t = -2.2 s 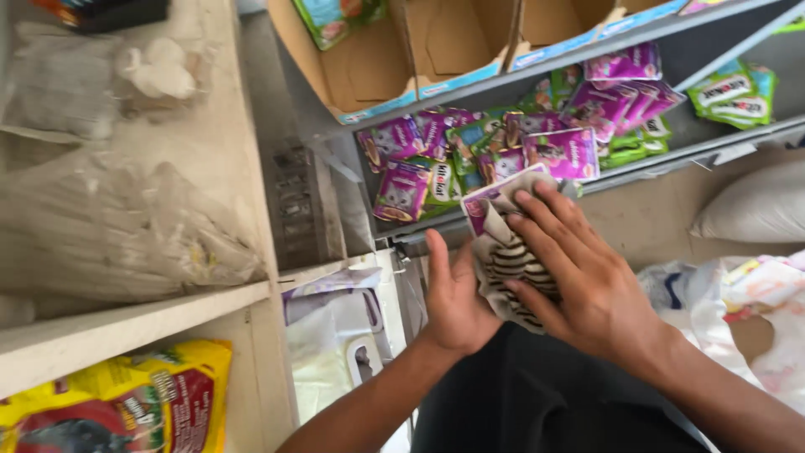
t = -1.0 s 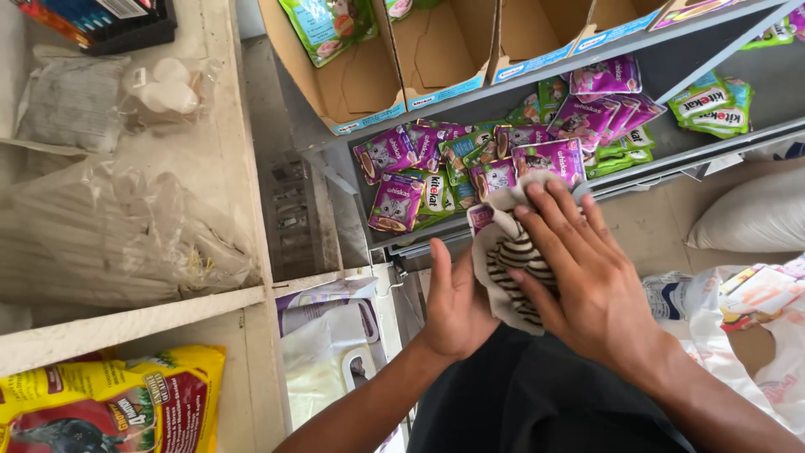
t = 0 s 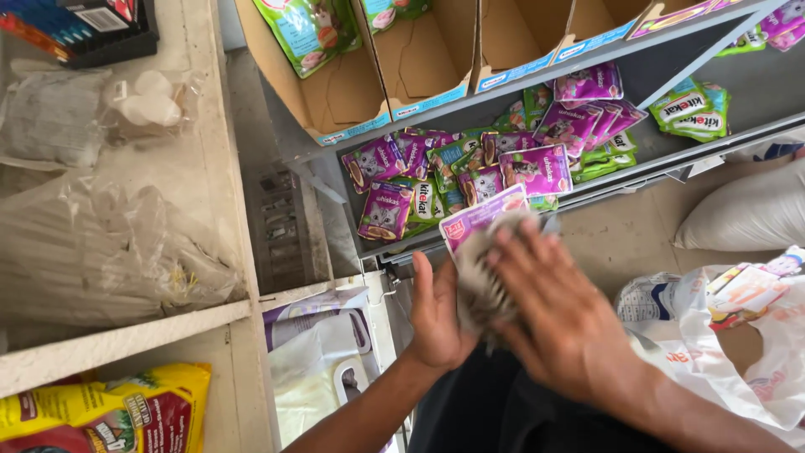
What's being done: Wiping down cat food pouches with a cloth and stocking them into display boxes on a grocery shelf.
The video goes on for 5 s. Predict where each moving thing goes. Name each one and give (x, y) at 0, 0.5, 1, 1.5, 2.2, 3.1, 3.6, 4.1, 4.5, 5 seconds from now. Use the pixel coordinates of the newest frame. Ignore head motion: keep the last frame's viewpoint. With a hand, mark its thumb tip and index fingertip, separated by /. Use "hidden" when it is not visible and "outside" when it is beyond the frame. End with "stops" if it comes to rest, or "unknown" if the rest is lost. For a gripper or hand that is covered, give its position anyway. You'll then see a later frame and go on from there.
striped grey cloth: (496, 277) (503, 281) (500, 293) (507, 269) (502, 286) (503, 269) (505, 251) (503, 254) (500, 264) (510, 256)
purple cat food pouch: (497, 245) (503, 246) (508, 251) (508, 255) (512, 257) (510, 246) (508, 249) (506, 252) (511, 240) (509, 247)
left hand: (416, 256)/(490, 232) (426, 260)/(503, 243) (428, 261)/(500, 248) (434, 260)/(509, 238) (434, 256)/(506, 239) (436, 254)/(499, 233) (437, 249)/(515, 220) (430, 244)/(511, 232) (426, 252)/(502, 235) (430, 252)/(513, 235)
right hand: (491, 321)/(493, 253) (501, 306)/(498, 240) (496, 353)/(472, 285) (509, 313)/(509, 244) (505, 337)/(480, 279) (509, 326)/(476, 268) (516, 294)/(498, 228) (502, 280)/(499, 220) (497, 314)/(489, 244) (509, 294)/(502, 224)

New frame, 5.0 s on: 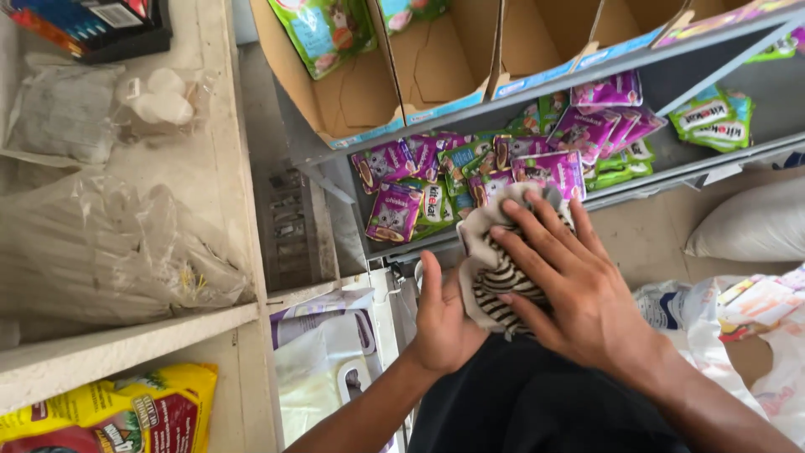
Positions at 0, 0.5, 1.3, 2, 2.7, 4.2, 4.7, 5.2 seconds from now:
striped grey cloth: (506, 262) (482, 283) (500, 261) (492, 277) (487, 284) (486, 273) (506, 258) (493, 268)
left hand: (426, 254)/(510, 240) (413, 248)/(496, 233) (421, 248)/(504, 225) (423, 248)/(503, 234) (427, 249)/(490, 234) (418, 246)/(496, 219) (432, 247)/(512, 224) (431, 248)/(496, 225)
right hand: (504, 299)/(498, 229) (504, 335)/(468, 279) (507, 295)/(496, 231) (510, 327)/(481, 266) (497, 330)/(471, 266) (485, 329)/(466, 266) (509, 281)/(506, 217) (503, 307)/(482, 242)

